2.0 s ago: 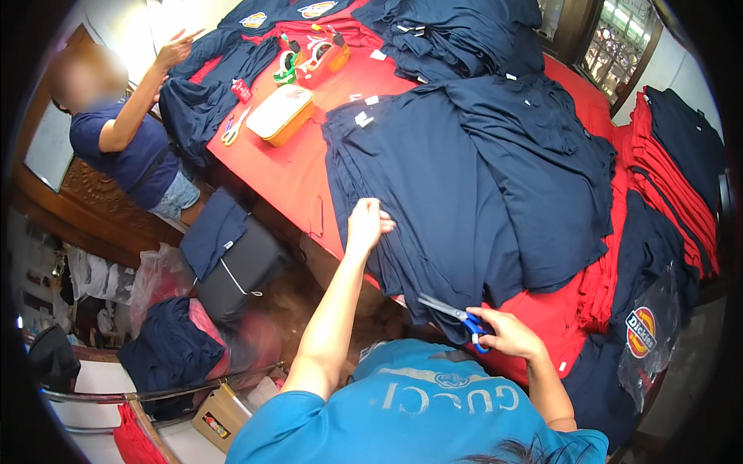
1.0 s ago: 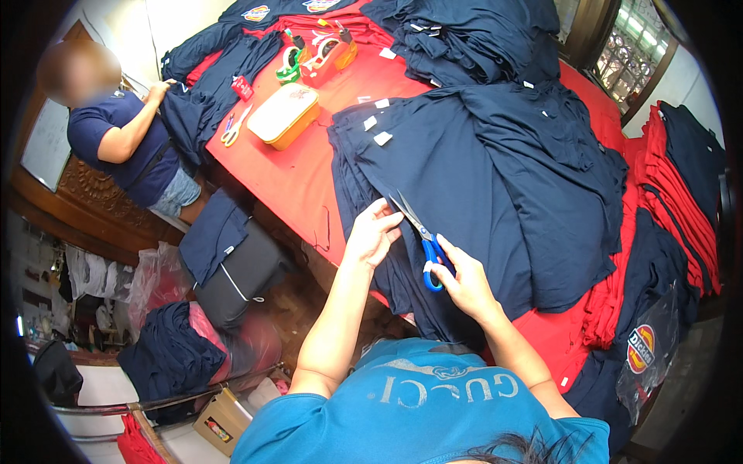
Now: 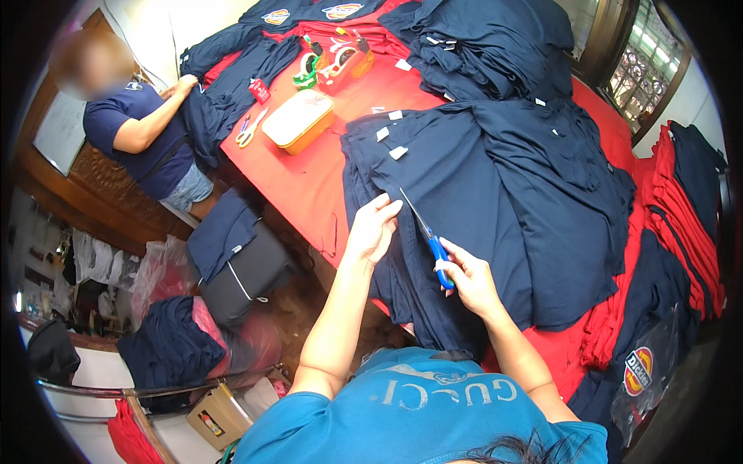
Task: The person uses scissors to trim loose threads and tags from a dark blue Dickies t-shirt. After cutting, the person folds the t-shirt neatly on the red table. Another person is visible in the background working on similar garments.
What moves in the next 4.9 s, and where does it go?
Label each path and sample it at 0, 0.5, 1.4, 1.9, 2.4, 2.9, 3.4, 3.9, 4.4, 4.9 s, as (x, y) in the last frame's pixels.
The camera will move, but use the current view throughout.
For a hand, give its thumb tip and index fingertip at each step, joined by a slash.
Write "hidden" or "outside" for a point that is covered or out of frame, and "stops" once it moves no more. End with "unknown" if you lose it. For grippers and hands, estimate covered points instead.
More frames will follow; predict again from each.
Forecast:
blue-handled scissors: (432, 239) (434, 233) (431, 223) (431, 224) (450, 209) (460, 261) (444, 335) (678, 311) (467, 319) (494, 342)
dark blue t-shirt: (455, 209) (458, 209) (462, 206) (452, 201) (466, 208) (438, 204) (441, 219) (566, 202) (564, 249) (564, 249)
dark blue t-shirt: hidden hidden hidden hidden hidden hidden hidden (464, 240) (438, 238) (444, 244)
left hand: (403, 209)/(403, 188) (406, 205)/(408, 183) (407, 195)/(410, 175) (402, 187)/(403, 185) (405, 184)/(402, 184) (360, 135)/(349, 128) (361, 135)/(355, 129) (506, 47)/(493, 29) (434, 326)/(427, 330) (441, 332)/(441, 334)
right hand: (439, 265)/(441, 242) (442, 259)/(443, 236) (436, 248)/(442, 222) (442, 243)/(438, 221) (444, 237)/(454, 207) (459, 286)/(464, 257) (460, 357)/(460, 323) (655, 309)/(671, 298) (472, 343)/(481, 314) (484, 364)/(495, 336)

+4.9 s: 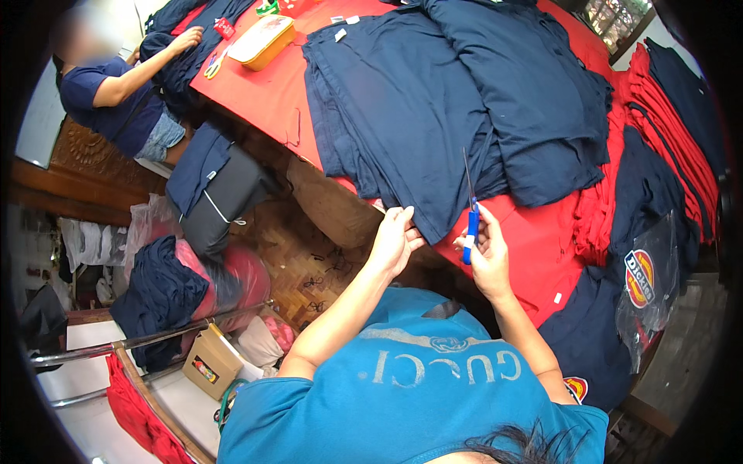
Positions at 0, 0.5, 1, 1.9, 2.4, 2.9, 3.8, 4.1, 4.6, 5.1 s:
blue-handled scissors: (472, 213) (403, 228) (632, 101) (446, 217) (392, 227) (405, 223) (377, 107) (377, 96) (381, 99) (384, 88)
dark blue t-shirt: (409, 125) (409, 110) (516, 68) (521, 92) stops
dark blue t-shirt: hidden hidden (406, 121) (404, 117) (404, 103) (411, 109) (404, 84) (402, 78) (405, 80) (407, 74)
left hand: (412, 208)/(414, 211) (406, 214)/(409, 212) (405, 206)/(397, 198) (399, 214)/(392, 210) (399, 209)/(404, 213) (351, 77)/(342, 84) (353, 82)/(359, 72) (360, 83)/(363, 69) (354, 72)/(356, 62) (358, 58)/(359, 47)
right hand: (465, 239)/(473, 207) (434, 238)/(414, 206) (619, 85)/(616, 79) (441, 251)/(451, 212) (416, 234)/(399, 204) (425, 242)/(414, 207) (380, 135)/(393, 106) (380, 122)/(394, 94) (384, 117)/(393, 103) (386, 105)/(394, 97)

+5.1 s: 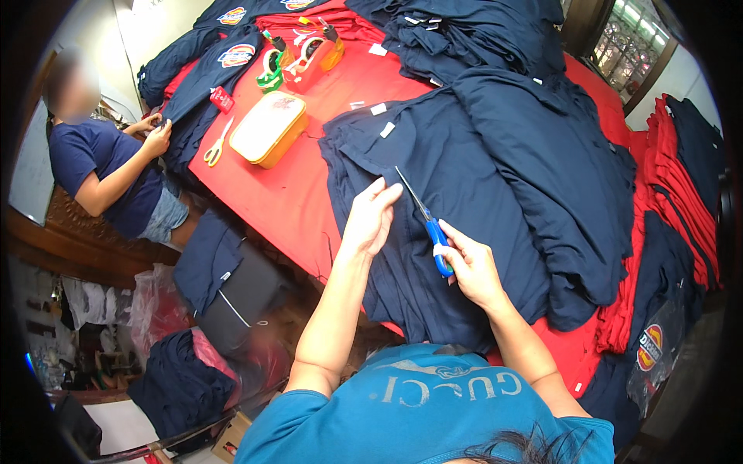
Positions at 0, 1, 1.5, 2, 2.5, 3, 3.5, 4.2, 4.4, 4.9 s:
blue-handled scissors: (432, 225) (429, 211) (453, 185) (429, 209) (427, 210) (423, 215) (495, 233) (443, 357) (463, 318) (633, 293)
dark blue t-shirt: (453, 200) (456, 188) (442, 193) (461, 192) (461, 192) (461, 191) (436, 202) (459, 248) (458, 278) (595, 287)
left hand: (404, 191)/(401, 170) (400, 186)/(400, 167) (422, 211)/(410, 177) (374, 173)/(380, 164) (388, 179)/(389, 169) (384, 179)/(386, 167) (337, 127)/(321, 120) (340, 245)/(332, 246) (342, 287)/(332, 291) (431, 327)/(422, 325)
right hand: (438, 252)/(440, 232) (440, 238)/(437, 214) (437, 219)/(453, 184) (444, 241)/(447, 207) (441, 237)/(439, 210) (435, 246)/(440, 212) (493, 269)/(497, 229) (460, 361)/(450, 339) (472, 322)/(462, 294) (627, 291)/(630, 282)

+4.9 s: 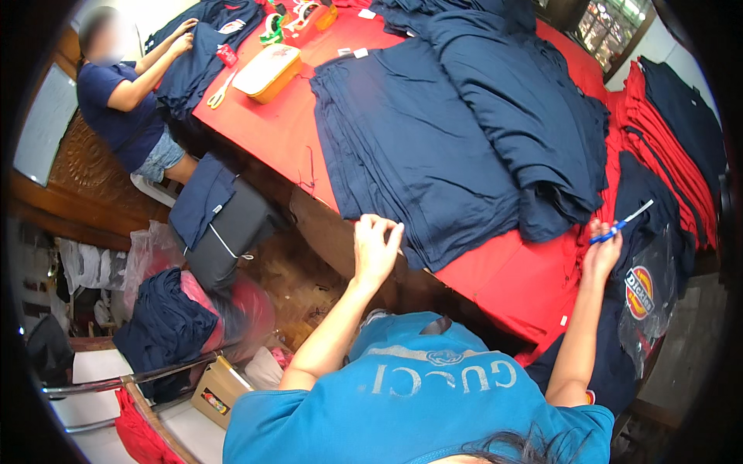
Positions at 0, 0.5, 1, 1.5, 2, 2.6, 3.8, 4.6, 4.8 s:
blue-handled scissors: (616, 227) (459, 261) (478, 262) (474, 276) (466, 276) (465, 276) (462, 267) (453, 253) (450, 242)
dark blue t-shirt: (418, 151) (426, 153) (428, 153) (430, 153) (433, 155) (434, 154) (431, 151) (432, 147) (432, 145)
left hand: (403, 228)/(395, 229) (417, 222)/(406, 228) (423, 237)/(414, 234) (425, 232)/(423, 227) (437, 249)/(438, 235) (443, 252)/(441, 233) (445, 257)/(443, 229) (429, 224)/(430, 205) (429, 220)/(431, 200)
right hand: (609, 223)/(612, 217) (458, 288)/(464, 261) (476, 293)/(483, 260) (474, 308)/(481, 275) (472, 310)/(482, 274) (472, 309)/(478, 275) (472, 292)/(469, 267) (459, 277)/(461, 251) (457, 267)/(456, 245)

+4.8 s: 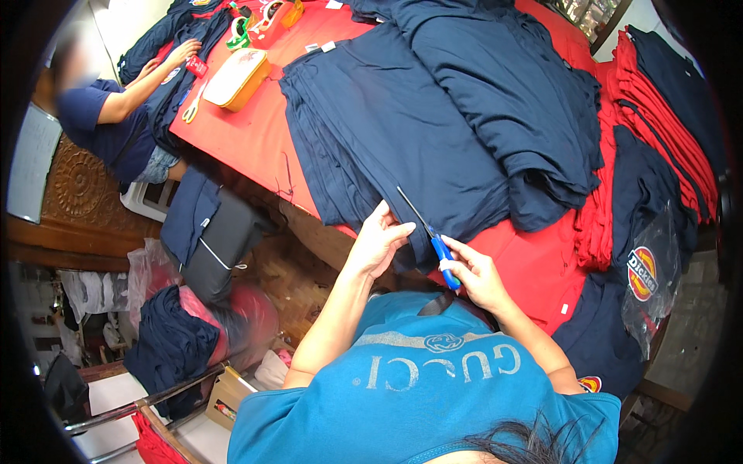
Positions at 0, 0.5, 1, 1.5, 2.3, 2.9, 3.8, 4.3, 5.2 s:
blue-handled scissors: (435, 239) (426, 223) (422, 213) (398, 271) (603, 179) (455, 252) (442, 251) (436, 241) (427, 218)
dark blue t-shirt: (406, 139) (404, 136) (404, 136) (401, 139) (502, 105) stops
dark blue t-shirt: hidden hidden hidden hidden (400, 155) (402, 155) (405, 145) (405, 142) (401, 131)
left hand: (411, 220)/(411, 197) (402, 205)/(401, 184) (398, 203)/(396, 179) (409, 251)/(407, 256) (397, 240)/(398, 243) (401, 233)/(403, 234) (422, 246)/(418, 212) (412, 222)/(410, 197) (391, 184)/(395, 168)
right hand: (445, 266)/(443, 241) (436, 248)/(434, 226) (433, 230)/(425, 214) (434, 279)/(406, 251) (587, 194)/(601, 178) (455, 284)/(461, 248) (450, 279)/(452, 246) (447, 271)/(448, 240) (434, 244)/(434, 214)

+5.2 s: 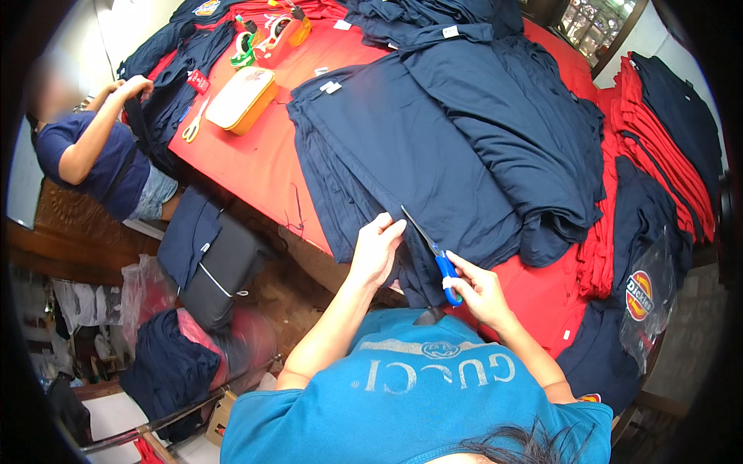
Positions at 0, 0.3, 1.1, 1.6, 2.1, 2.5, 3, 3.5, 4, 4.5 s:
blue-handled scissors: (441, 258) (430, 246) (431, 206) (430, 215) (401, 163) (399, 183) (395, 178) (390, 171) (388, 166) (408, 177)
dark blue t-shirt: (416, 168) (414, 164) (405, 162) (405, 158) (407, 152) (410, 142) (410, 140) (410, 138) (409, 135) (404, 144)
left hand: (409, 225)/(412, 208) (407, 227)/(406, 207) (380, 199)/(388, 195) (375, 182)/(375, 182) (373, 170)/(372, 174) (362, 154)/(365, 141) (368, 156)/(365, 134) (358, 149)/(356, 133) (361, 148)/(360, 129) (332, 147)/(315, 124)
right hand: (448, 284)/(448, 253) (439, 272)/(439, 243) (434, 233)/(437, 208) (433, 245)/(435, 211) (397, 196)/(409, 161) (412, 216)/(415, 182) (406, 203)/(403, 182) (400, 191)/(397, 172) (399, 187)/(396, 167) (421, 200)/(414, 177)

